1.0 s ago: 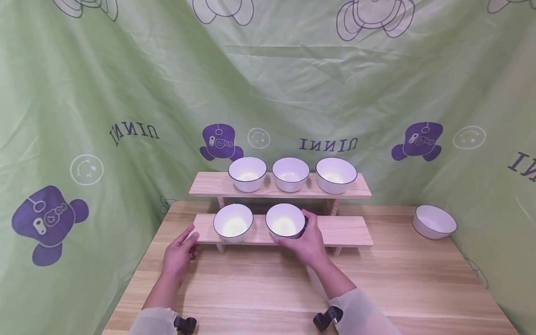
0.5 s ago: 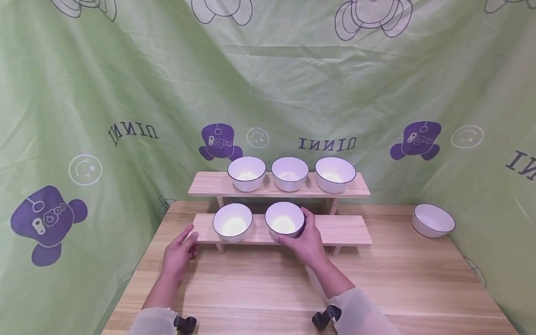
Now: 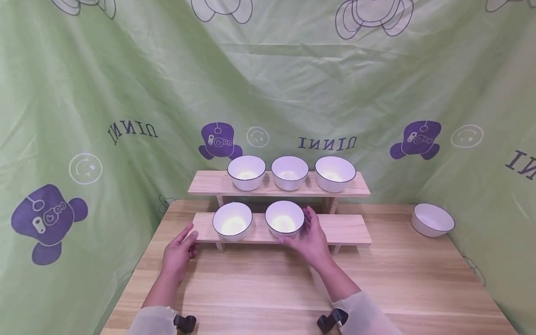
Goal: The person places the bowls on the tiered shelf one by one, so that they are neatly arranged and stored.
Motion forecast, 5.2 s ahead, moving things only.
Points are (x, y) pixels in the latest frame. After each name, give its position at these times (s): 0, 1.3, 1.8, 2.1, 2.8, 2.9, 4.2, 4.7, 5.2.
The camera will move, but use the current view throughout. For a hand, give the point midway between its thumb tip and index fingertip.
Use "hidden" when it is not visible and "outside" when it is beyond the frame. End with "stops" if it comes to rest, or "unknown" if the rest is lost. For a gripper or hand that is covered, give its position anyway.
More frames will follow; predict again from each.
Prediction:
right hand: (294, 223) (334, 230) (345, 228) (353, 228) (383, 226) (388, 225) (426, 226) (435, 224) (443, 226)

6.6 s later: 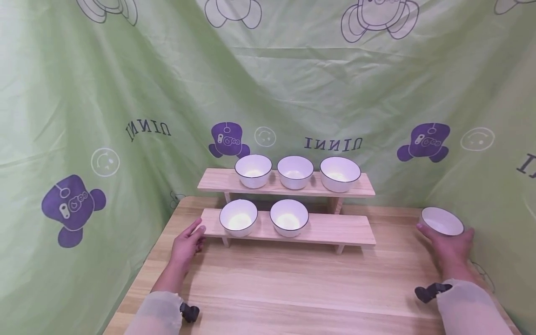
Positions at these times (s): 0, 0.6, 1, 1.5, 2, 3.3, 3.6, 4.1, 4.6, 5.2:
white bowl with dark rim: (441, 224) (441, 224) (441, 223) (441, 223) (441, 225) (439, 226) (438, 227) (434, 225) (424, 223) (411, 222)
right hand: (448, 226) (445, 225) (448, 223) (447, 224) (448, 225) (446, 228) (445, 228) (440, 227) (433, 226) (417, 223)

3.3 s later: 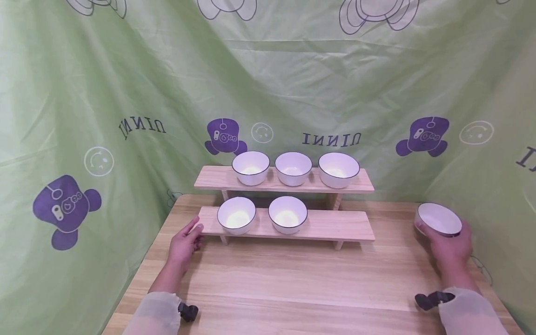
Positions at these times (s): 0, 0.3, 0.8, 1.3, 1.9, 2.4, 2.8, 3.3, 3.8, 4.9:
white bowl with dark rim: (438, 221) (437, 222) (433, 221) (423, 218) (410, 218) (398, 219) (384, 219) (368, 219) (355, 220) hidden
right hand: (445, 222) (443, 223) (438, 222) (432, 221) (415, 219) (405, 220) (392, 221) (375, 221) (359, 221) unknown

